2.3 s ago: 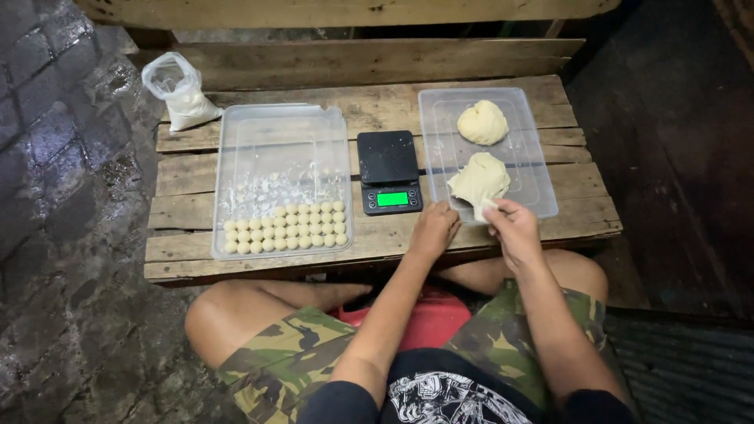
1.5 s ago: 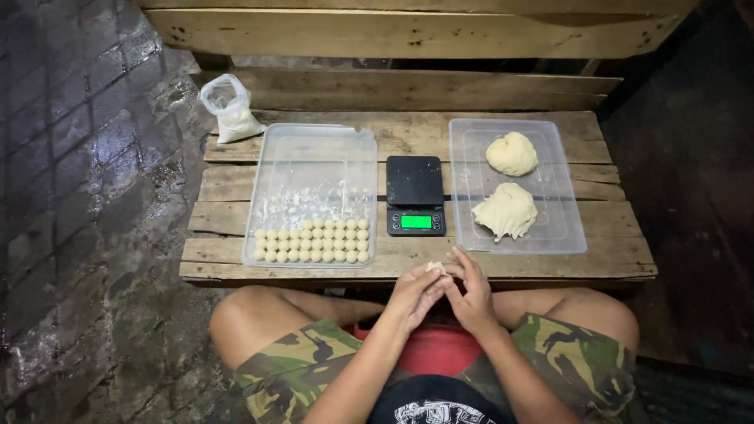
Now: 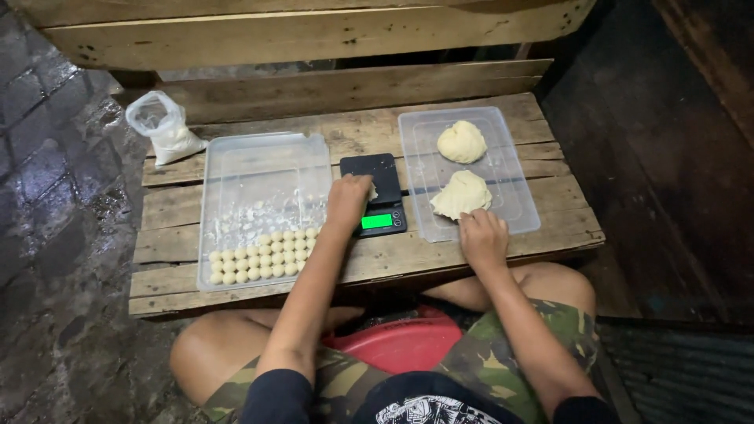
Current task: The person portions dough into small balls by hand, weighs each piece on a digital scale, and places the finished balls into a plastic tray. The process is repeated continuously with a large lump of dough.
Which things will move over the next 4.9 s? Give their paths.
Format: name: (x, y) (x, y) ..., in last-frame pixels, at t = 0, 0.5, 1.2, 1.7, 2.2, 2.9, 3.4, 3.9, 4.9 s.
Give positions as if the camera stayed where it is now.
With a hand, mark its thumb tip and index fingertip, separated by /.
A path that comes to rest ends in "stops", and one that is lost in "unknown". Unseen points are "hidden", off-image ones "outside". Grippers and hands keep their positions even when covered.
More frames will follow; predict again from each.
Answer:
left hand: (369, 189)/(367, 187) (423, 220)/(424, 212) (430, 341)/(431, 336) (419, 327)/(430, 318) (436, 310)/(439, 301) (447, 278)/(447, 240) (441, 279)/(446, 241) (441, 279)/(446, 241) (440, 275)/(443, 255)
right hand: (461, 221)/(464, 219) (465, 219)/(469, 220) (391, 185)/(391, 186) (370, 184)/(375, 187) (439, 219)/(441, 208) (455, 214)/(460, 216) (456, 207)/(457, 199) (462, 216)/(465, 217) (364, 187)/(371, 188)

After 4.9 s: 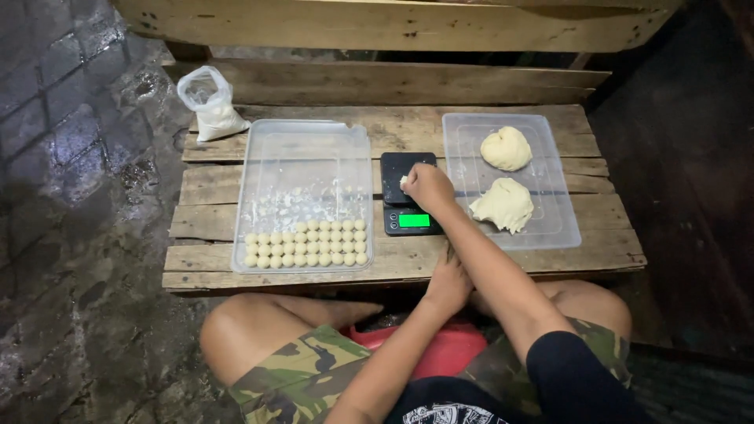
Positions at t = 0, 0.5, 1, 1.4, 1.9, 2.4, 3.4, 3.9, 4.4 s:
right hand: (404, 185)/(411, 187) (482, 220)/(484, 207) (494, 226)/(499, 225) (495, 227)/(496, 229) (490, 209)/(492, 209) (496, 224)/(500, 221) (401, 185)/(406, 186) (413, 173)/(402, 166) (402, 191)/(400, 181)

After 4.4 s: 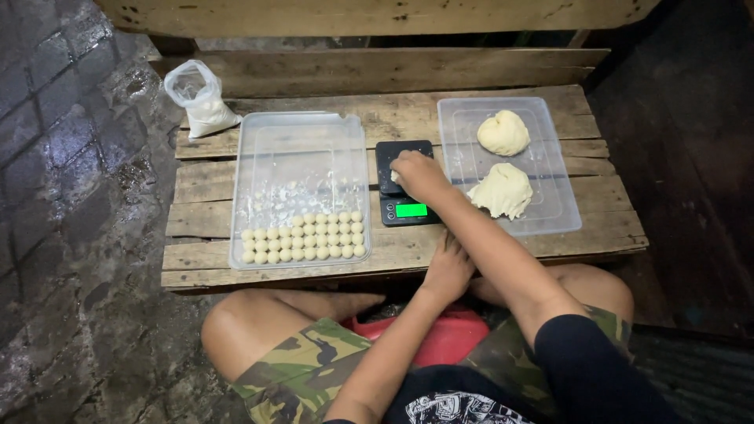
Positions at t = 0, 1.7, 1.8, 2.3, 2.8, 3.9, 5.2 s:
small dough piece (first portion): (395, 175) (481, 338) (475, 336) (449, 327) hidden (266, 217) hidden
left hand: (470, 277)/(477, 249) (441, 315)/(464, 269) (410, 300)/(452, 256) (429, 296)/(449, 262) (458, 297)/(457, 267) (275, 215)/(271, 214) (315, 236)/(293, 212)
right hand: (398, 180)/(396, 170) (509, 368)/(515, 267) (504, 368)/(516, 267) (458, 344)/(479, 272) (454, 315)/(463, 271) (489, 258)/(507, 228) (512, 228)/(529, 211)

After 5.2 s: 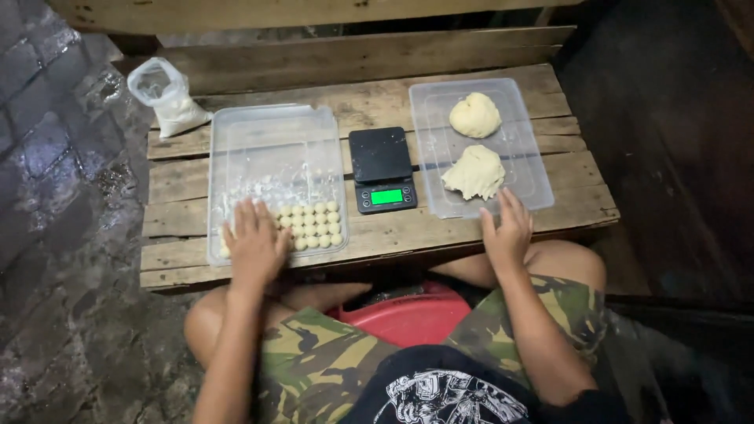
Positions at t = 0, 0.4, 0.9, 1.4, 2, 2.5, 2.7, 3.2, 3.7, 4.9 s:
small dough piece (second portion): hidden hidden hidden hidden (483, 204) (432, 210) (407, 233) (399, 242) (372, 191) (375, 158)
left hand: (290, 229)/(267, 206) (456, 242)/(453, 234) (460, 217)/(456, 218) (460, 218)/(455, 219) (459, 217)/(454, 216) (423, 227)/(426, 214) (407, 239)/(408, 229) (398, 237)/(399, 238) (365, 187)/(369, 189) (451, 234)/(446, 232)
right hand: (483, 208)/(498, 191) (463, 197)/(466, 181) (462, 192)/(464, 184) (467, 193)/(466, 188) (487, 196)/(485, 191) (448, 215)/(443, 200) (417, 241)/(412, 225) (405, 250)/(401, 236) (449, 222)/(459, 199) (456, 190)/(458, 180)

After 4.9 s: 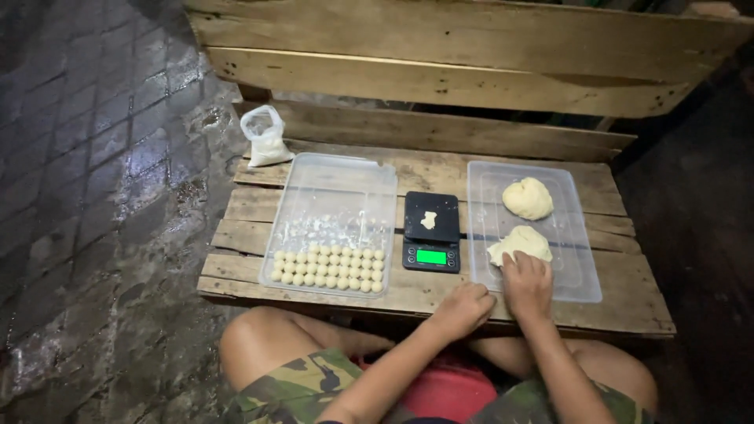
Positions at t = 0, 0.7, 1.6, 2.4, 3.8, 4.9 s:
tiny dough scrap: hidden hidden hidden hidden (453, 228) (424, 283)
left hand: (490, 309)/(485, 305) (498, 292)/(487, 293) (495, 292)/(488, 292) (498, 290)/(489, 291) (450, 337)/(451, 334) (421, 281)/(429, 282)
right hand: (502, 266)/(505, 256) (517, 275)/(522, 273) (516, 272)/(524, 258) (512, 282)/(511, 279) (460, 228)/(463, 216) (427, 287)/(432, 273)

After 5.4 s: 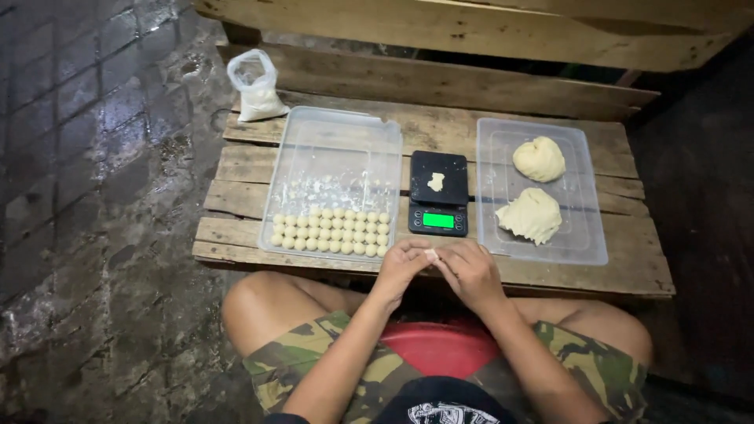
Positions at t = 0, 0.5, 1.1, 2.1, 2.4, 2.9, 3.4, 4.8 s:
tiny dough scrap: (431, 254) (438, 259) hidden (421, 271) (443, 281) hidden hidden hidden
left hand: (435, 255)/(430, 245) (432, 256)/(431, 251) (423, 247)/(422, 244) (425, 256)/(418, 234) (439, 273)/(434, 255) (443, 281)/(450, 270) (444, 280)/(446, 269) (446, 289)/(445, 270)
right hand: (435, 260)/(434, 253) (437, 260)/(436, 257) (429, 253)/(428, 251) (450, 179)/(447, 175) (440, 285)/(434, 271) (531, 225)/(536, 220) (520, 232)/(528, 229) (439, 182)/(439, 185)

